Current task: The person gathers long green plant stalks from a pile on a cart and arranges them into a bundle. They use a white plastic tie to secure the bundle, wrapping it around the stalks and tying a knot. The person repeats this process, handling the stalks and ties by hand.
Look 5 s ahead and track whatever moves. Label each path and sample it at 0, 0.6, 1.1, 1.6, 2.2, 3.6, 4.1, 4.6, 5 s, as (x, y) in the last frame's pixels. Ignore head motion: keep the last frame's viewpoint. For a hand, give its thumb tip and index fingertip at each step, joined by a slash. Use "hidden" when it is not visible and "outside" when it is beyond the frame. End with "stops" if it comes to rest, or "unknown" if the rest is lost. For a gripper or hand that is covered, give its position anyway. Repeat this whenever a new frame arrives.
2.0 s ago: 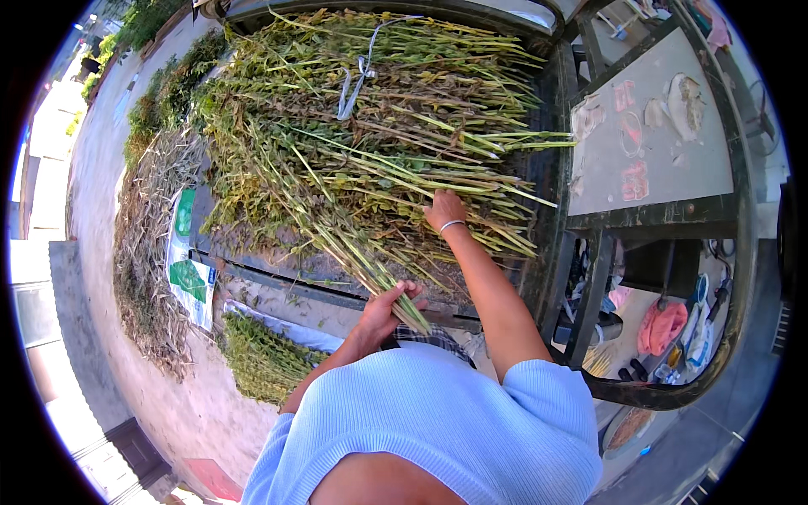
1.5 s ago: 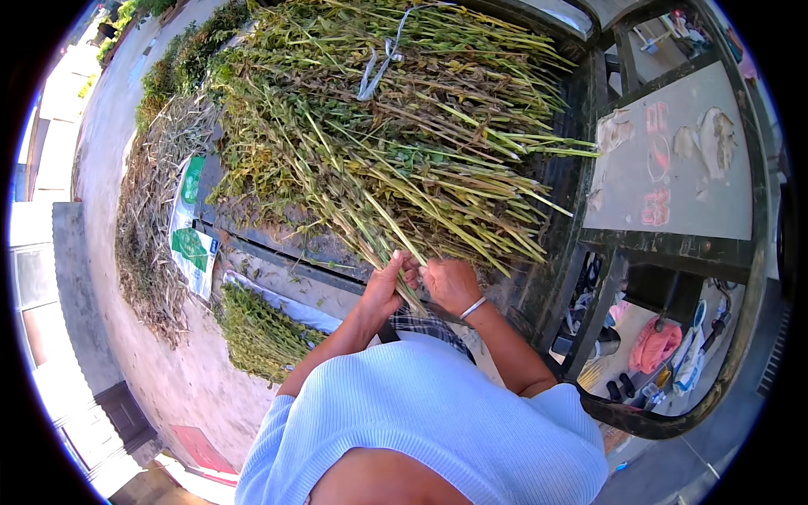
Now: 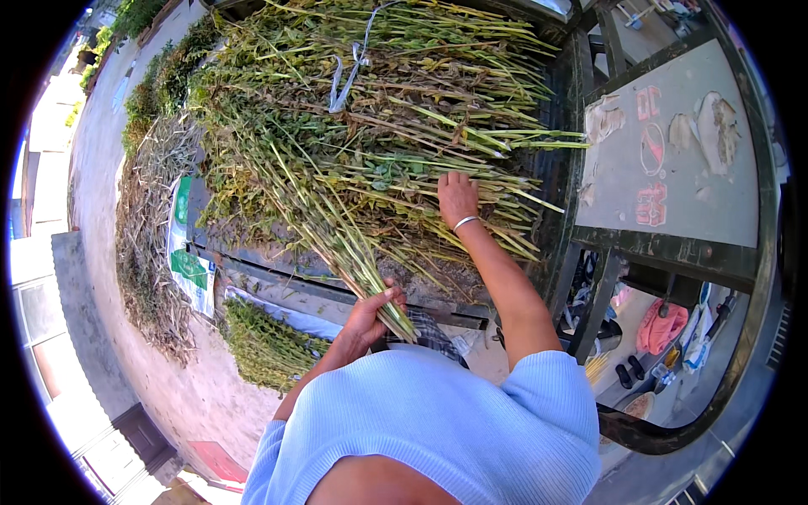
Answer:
thick bundle of green stalks: (318, 221) (310, 221) (306, 225) (308, 226) (315, 225) (320, 223) (315, 225) (326, 233) (324, 238)
left hand: (392, 290)/(392, 285) (391, 292)/(394, 281) (382, 300)/(384, 290) (382, 294)/(385, 292) (387, 286)/(393, 280) (406, 293)/(416, 287) (394, 299)/(394, 296) (411, 306)/(415, 296) (409, 317)/(414, 305)
right hand: (446, 190)/(449, 180) (405, 276)/(402, 272) (394, 199)/(390, 190) (465, 185)/(450, 194) (477, 321)/(488, 315) (412, 307)/(411, 297) (462, 221)/(464, 214) (410, 278)/(416, 275) (407, 239)/(415, 235)

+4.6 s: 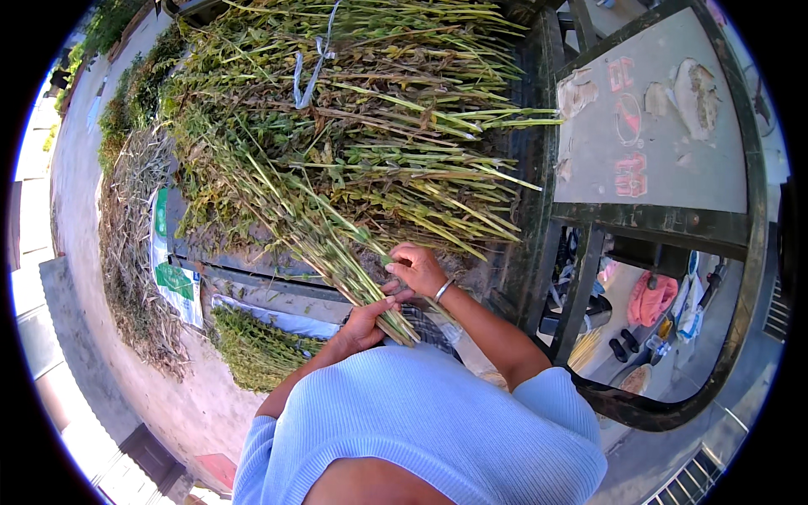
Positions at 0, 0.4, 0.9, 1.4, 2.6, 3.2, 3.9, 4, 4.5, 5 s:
thick bundle of green stalks: (300, 230) (300, 236) (308, 233) (305, 245) (292, 253) (302, 256) (286, 236) (282, 223) (275, 224) (264, 229)
left hand: (392, 297)/(396, 287) (392, 308)/(396, 296) (391, 296)/(397, 286) (382, 304)/(387, 297) (363, 325)/(369, 319) (374, 324)/(379, 315) (409, 349)/(411, 317) (365, 325)/(383, 301) (266, 275)/(297, 227) (245, 255)/(286, 231)
right hand: (389, 268)/(394, 265) (383, 230)/(391, 225) (396, 275)/(403, 271) (407, 197)/(407, 190) (400, 307)/(397, 312) (375, 307)/(387, 312) (389, 322)/(402, 284) (395, 319)/(398, 287) (423, 352)/(417, 316) (403, 315)/(400, 283)

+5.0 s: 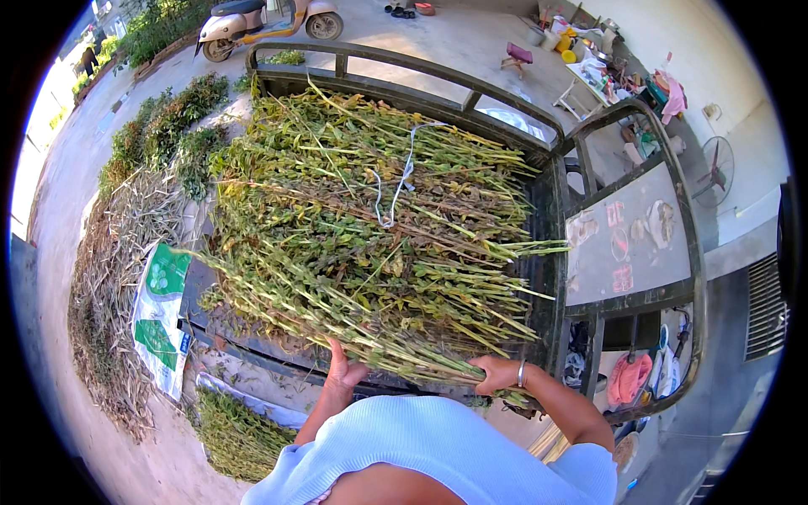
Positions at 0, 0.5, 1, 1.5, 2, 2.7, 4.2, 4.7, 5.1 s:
thick bundle of green stalks: (341, 322) (347, 238) (367, 163) (383, 178) (375, 177) (406, 175) stops
white plastic tie: (400, 187) (400, 187) (400, 187) (400, 187) (402, 186) (397, 206) (383, 221) stops
left hand: (330, 343)/(363, 327) (358, 253)/(385, 209) (391, 159)/(397, 166) (395, 181)/(393, 188) (401, 204)/(392, 194) (367, 223)/(368, 220) (414, 316)/(425, 321) (422, 324)/(423, 330) (408, 338)/(417, 344)
right hand: (481, 392)/(470, 371) (538, 291)/(524, 256) (492, 203)/(483, 182) (494, 205)/(487, 189) (495, 216)/(490, 201) (459, 283)/(464, 265) (477, 269)/(479, 261) (440, 323)/(437, 324) (466, 235)/(467, 224)

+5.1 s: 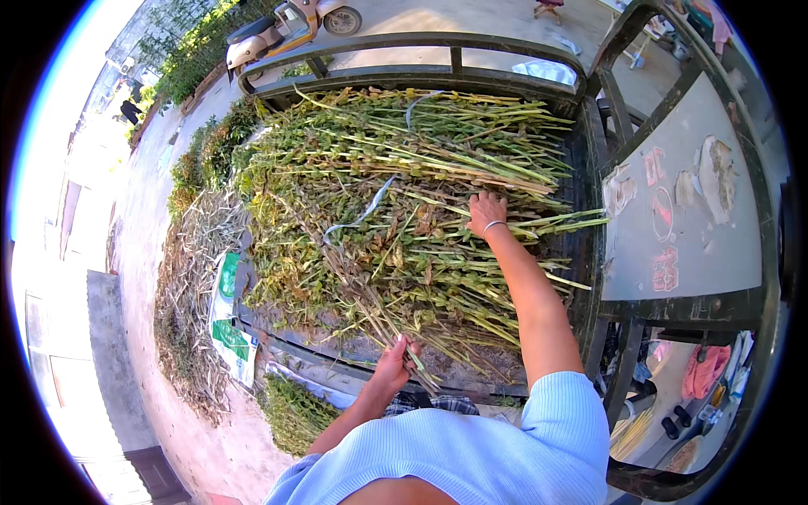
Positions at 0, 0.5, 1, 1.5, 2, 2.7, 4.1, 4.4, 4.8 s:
thin bundle of brown and green stalks: (353, 280) (352, 282) (355, 296) (357, 294) (345, 309) (344, 316) (382, 354) (381, 343) (388, 333)
left hand: (400, 337)/(409, 343) (400, 334)/(413, 339) (419, 347)/(420, 352) (417, 353)/(424, 355) (390, 374)/(393, 374) (388, 372)/(380, 381) (447, 425)/(451, 423) (458, 420)/(463, 417) (475, 410)/(479, 407)
right hand: (477, 214)/(477, 200) (427, 301)/(441, 297) (422, 336)/(426, 343) (425, 378)/(430, 379) (471, 309)/(477, 296) (430, 361)/(434, 371) (447, 328)/(457, 331) (491, 286)/(491, 271) (476, 342)/(484, 339)

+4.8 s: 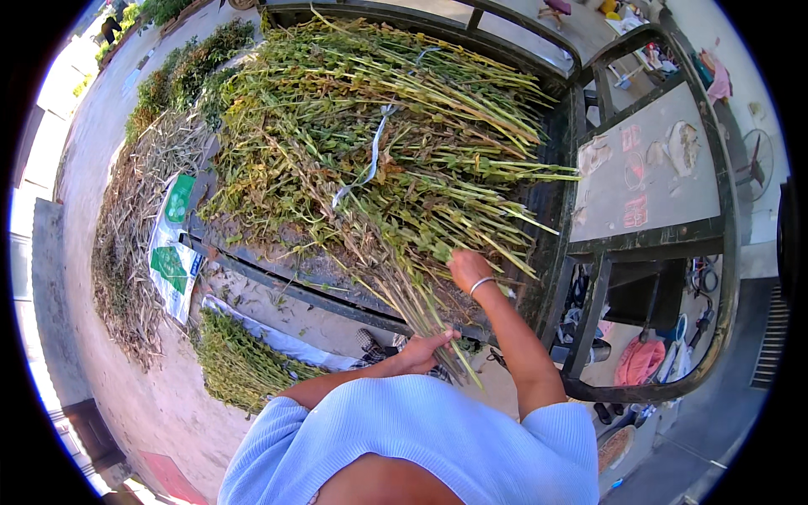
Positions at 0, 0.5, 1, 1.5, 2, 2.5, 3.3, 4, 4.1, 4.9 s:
thin bundle of brown and green stalks: (366, 240) (356, 225) (319, 230) (311, 254) (331, 282) (327, 256) (341, 165) (374, 102) (378, 101) (388, 95)
left hand: (449, 332)/(452, 330) (480, 326)/(476, 323) (342, 270)/(388, 259) (307, 229)/(359, 200) (293, 253)/(314, 234) (261, 234)/(297, 206) (263, 147)/(279, 139) (335, 86)/(345, 93) (337, 84)/(347, 92) (320, 78)/(333, 82)
right hand: (449, 267)/(456, 265) (441, 323)/(457, 302) (450, 350)/(458, 338) (538, 459)/(554, 434) (500, 405)/(500, 394) (500, 367)/(496, 354) (482, 219)/(479, 198) (436, 124)/(443, 98) (430, 128)/(433, 102) (416, 108)/(421, 89)

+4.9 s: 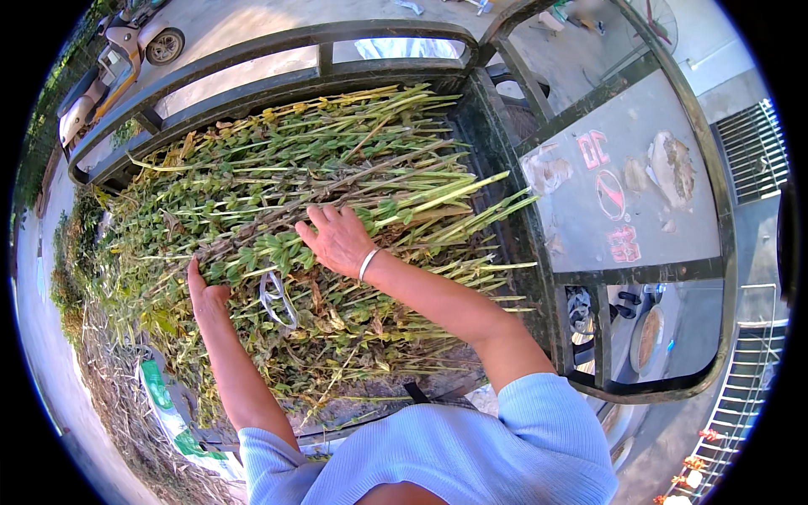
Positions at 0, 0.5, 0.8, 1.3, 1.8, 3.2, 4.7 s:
thick bundle of green stalks: (284, 196) (284, 196) (284, 196) (284, 196) (284, 196) (250, 211) (271, 285)
thin bundle of brown and green stalks: (278, 227) (262, 228) (255, 230) (255, 230) (255, 230) (262, 251) (271, 298)
white plastic tie: (278, 300) (278, 300) (278, 300) (287, 294) (311, 312) (286, 319) hidden
left hand: (196, 253)/(210, 244) (222, 283)/(222, 284) (286, 300)/(271, 300) (293, 307)/(291, 311) (339, 372)/(340, 367) (269, 259)/(269, 232) (289, 313)/(288, 302)
right hand: (324, 241)/(315, 216) (316, 244)/(291, 195) (317, 241)/(291, 192) (317, 239)/(291, 191) (316, 239)/(290, 191) (281, 219)/(297, 193) (301, 298)/(290, 284)

